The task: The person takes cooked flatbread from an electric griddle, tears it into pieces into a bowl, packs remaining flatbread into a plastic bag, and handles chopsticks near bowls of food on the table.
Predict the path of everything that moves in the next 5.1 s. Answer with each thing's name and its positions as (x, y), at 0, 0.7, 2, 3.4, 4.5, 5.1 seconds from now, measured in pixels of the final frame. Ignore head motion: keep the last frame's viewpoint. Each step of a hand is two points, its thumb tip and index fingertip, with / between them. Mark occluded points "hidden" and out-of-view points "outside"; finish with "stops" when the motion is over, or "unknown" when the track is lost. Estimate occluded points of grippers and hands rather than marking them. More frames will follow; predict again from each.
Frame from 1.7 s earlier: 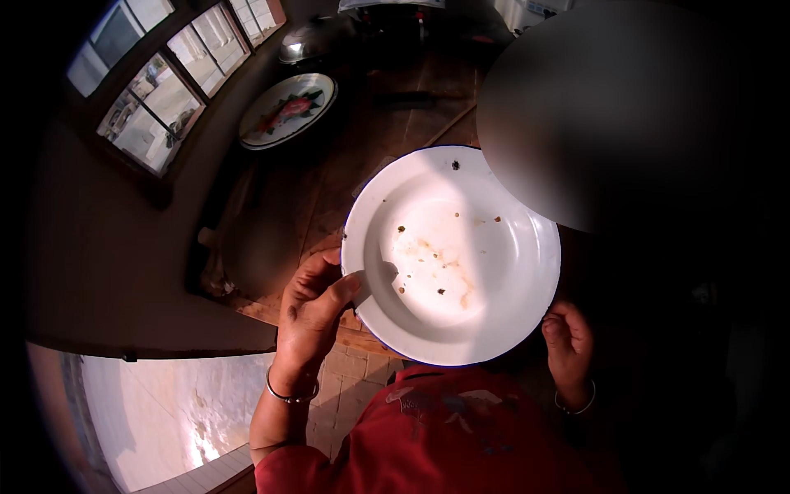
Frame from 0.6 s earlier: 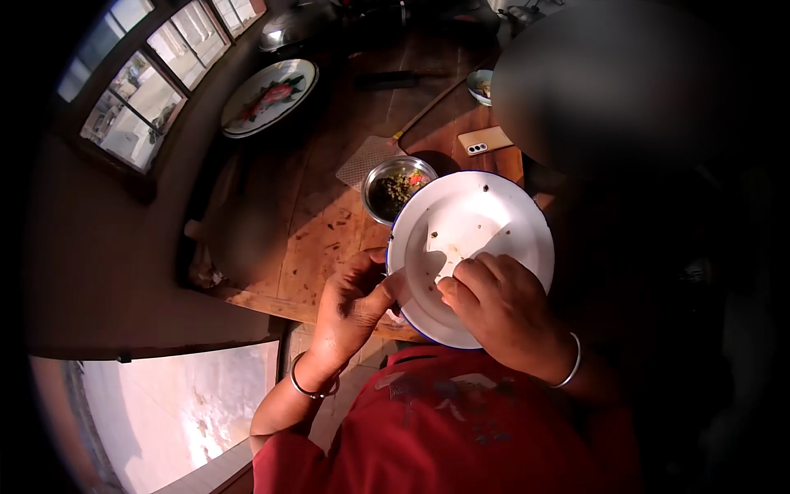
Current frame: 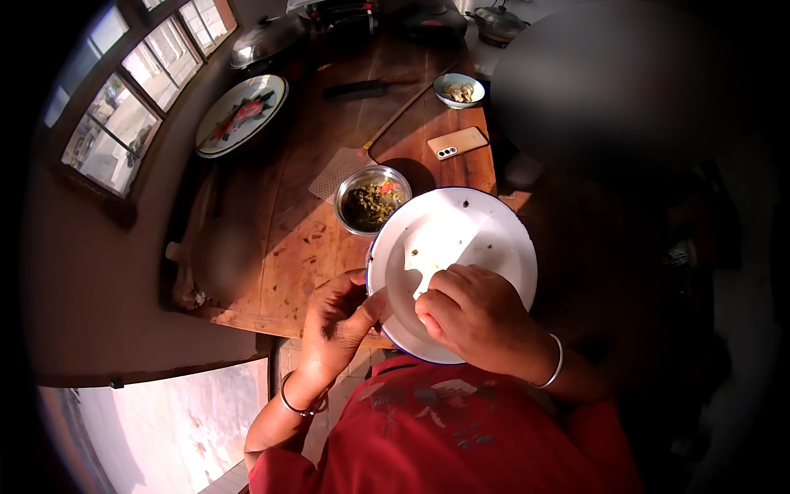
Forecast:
white enamel plate: (452, 269) (446, 283) (456, 291) (461, 310) (554, 298) (549, 300)
plastic bag of flatbread: hidden hidden hidden (378, 259) (395, 292) (379, 287)
left hand: (382, 297)/(383, 279) (365, 308)/(366, 285) (372, 315)/(373, 289) (379, 299)/(384, 281) (402, 321)/(377, 276) (359, 296)/(360, 288)
right hand: (438, 313)/(442, 311) (534, 294)/(539, 271) outside (536, 301)/(517, 294) (597, 311)/(588, 300) (594, 312)/(584, 303)

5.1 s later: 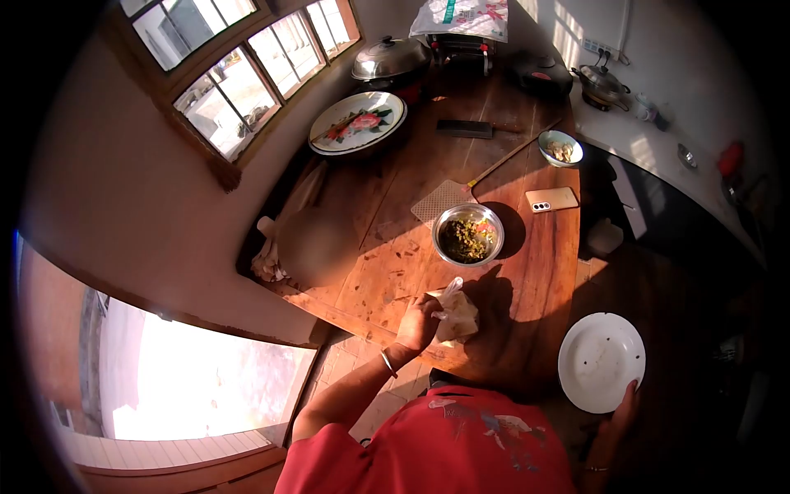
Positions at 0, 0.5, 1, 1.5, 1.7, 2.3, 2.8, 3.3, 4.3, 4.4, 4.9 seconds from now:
white enamel plate: (601, 362) (593, 363) (580, 377) (572, 400) (571, 398) (573, 375) (569, 373) (567, 360) (574, 382) (574, 384) (591, 407)
plastic bag of flatbread: (454, 314) (359, 229) (334, 201) stops
long-handled fly swatter: (470, 185) (470, 185) (470, 185) (481, 176) (482, 176) (458, 168) (420, 180) (399, 177) (398, 189) stops
steel bowl of vegetables: (468, 235) (468, 235) (468, 235) (468, 235) (468, 235) (468, 235) (468, 235) (468, 235) (469, 236) (468, 234) (451, 211)
left hand: (435, 316)/(439, 309) (350, 226)/(344, 220) (423, 185)/(426, 175) (479, 190)/(480, 185) (482, 188)/(475, 178) (453, 174)/(452, 171) (418, 185)/(417, 182) (400, 183)/(397, 179) (440, 248)/(446, 254) (441, 249)/(448, 254) (449, 232)/(453, 233)
right hand: (637, 380)/(630, 372) (628, 384)/(621, 374) (614, 400)/(611, 392) (597, 430)/(595, 420) (596, 428)/(589, 423) (601, 401)/(597, 400) (600, 396)/(600, 389) (596, 386)/(599, 377) (597, 414)/(596, 405) (595, 415)/(594, 406) (605, 439)/(602, 428)

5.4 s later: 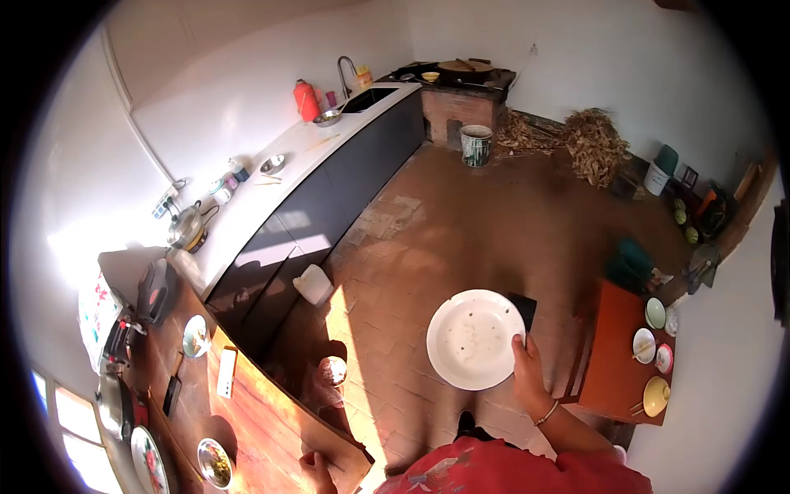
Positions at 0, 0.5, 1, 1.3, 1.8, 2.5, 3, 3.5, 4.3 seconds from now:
white enamel plate: (476, 338) (447, 292) (362, 253) (354, 244) (348, 218) (346, 201) (304, 198) (289, 206) (278, 204)
left hand: (314, 454)/(309, 454) (320, 450)/(311, 456) (321, 454)/(317, 463) (321, 451)/(318, 461) (310, 427)/(316, 438) (224, 330)/(223, 333) (193, 349)/(194, 349) (202, 348)/(197, 345) (173, 313)/(172, 317)
right hand: (514, 338)/(508, 330) (490, 282)/(481, 279) (392, 232)/(390, 234) (376, 223)/(378, 227) (364, 192)/(366, 197) (357, 178)/(360, 186) (311, 176)/(317, 183) (293, 183)/(300, 189) (283, 181)/(288, 187)

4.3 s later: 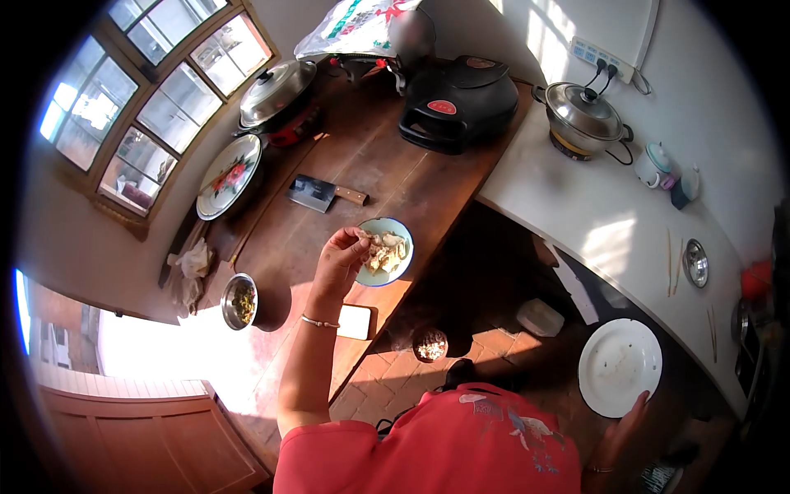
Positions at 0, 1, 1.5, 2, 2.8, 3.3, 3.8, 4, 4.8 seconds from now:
white enamel plate: (620, 368) (602, 346) (604, 329) (598, 323) (593, 323) (581, 323) (554, 313) (526, 306) (361, 245)
left hand: (367, 242)/(364, 236) outside (428, 339)/(428, 356) (368, 333)/(355, 323) (357, 348)/(345, 337) (295, 385)/(278, 383) (257, 379)/(255, 377) (340, 327)/(349, 315) (334, 294)/(342, 286)
right hand: (648, 395)/(642, 385) (638, 366)/(629, 356) (641, 342)/(634, 335) (636, 335)/(629, 325) (623, 350)/(629, 330) (618, 338)/(615, 325) (598, 318)/(591, 309) (579, 306)/(568, 296) (607, 334)/(591, 312)

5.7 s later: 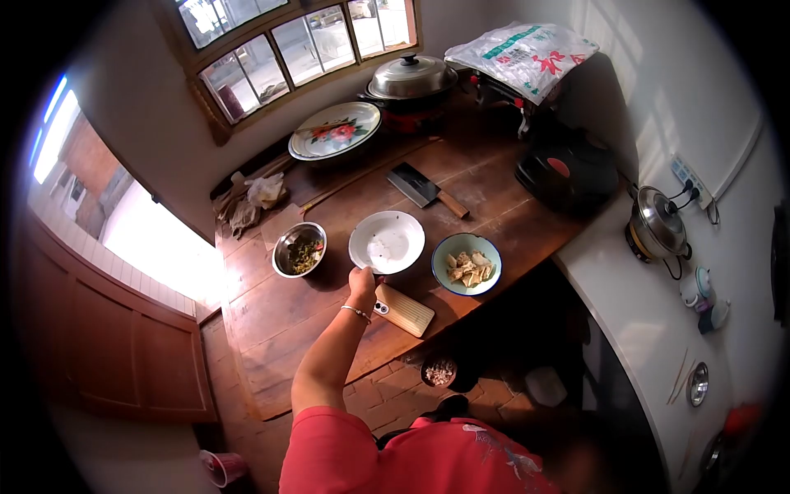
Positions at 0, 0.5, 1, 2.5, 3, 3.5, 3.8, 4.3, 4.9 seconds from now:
steel bowl of vegetables: (300, 249) (300, 249) (301, 249) (318, 238) stops
left hand: (370, 269)/(375, 264) (368, 265)/(372, 261) (314, 254)/(319, 259) (318, 260)/(323, 264) (345, 267)/(349, 270) (350, 269)/(352, 265) (339, 292)/(339, 288) (396, 335)/(408, 310) (406, 324)/(428, 303)
right hand: (590, 449)/(584, 447) (586, 453)/(581, 447) (581, 460)/(577, 454) (585, 451)/(578, 448) (579, 454)/(573, 449) (576, 457)/(569, 453) (572, 462)/(565, 458) (561, 481)/(556, 476) (553, 479)/(547, 476)

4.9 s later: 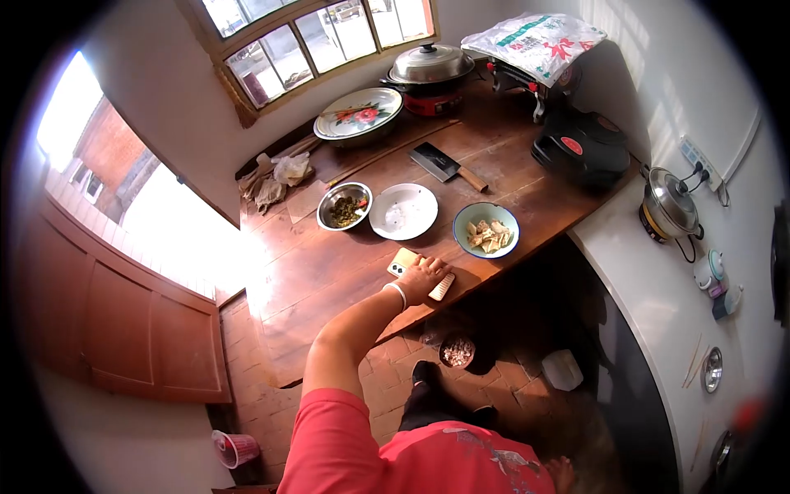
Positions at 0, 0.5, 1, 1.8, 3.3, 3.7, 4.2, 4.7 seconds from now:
long-handled fly swatter: (330, 184) (330, 184) (330, 184) (330, 184) (336, 173) (321, 161) (293, 174) (276, 186)
gold smartphone: (421, 273) (331, 281) (296, 304) (303, 309) (305, 288) stops
left hand: (427, 287)/(449, 267) (320, 279)/(331, 262) (271, 290)/(294, 284) (285, 294)/(289, 309) (331, 178)/(332, 178) (319, 164)/(316, 164) (292, 176)/(289, 173) (275, 189)/(272, 187)
right hand: (568, 459)/(562, 456) (524, 379)/(520, 376) (454, 291)/(452, 293) (428, 240)/(429, 244) (423, 236)/(433, 231) (421, 228)/(429, 228) (424, 189)/(433, 182) (474, 190)/(481, 183)

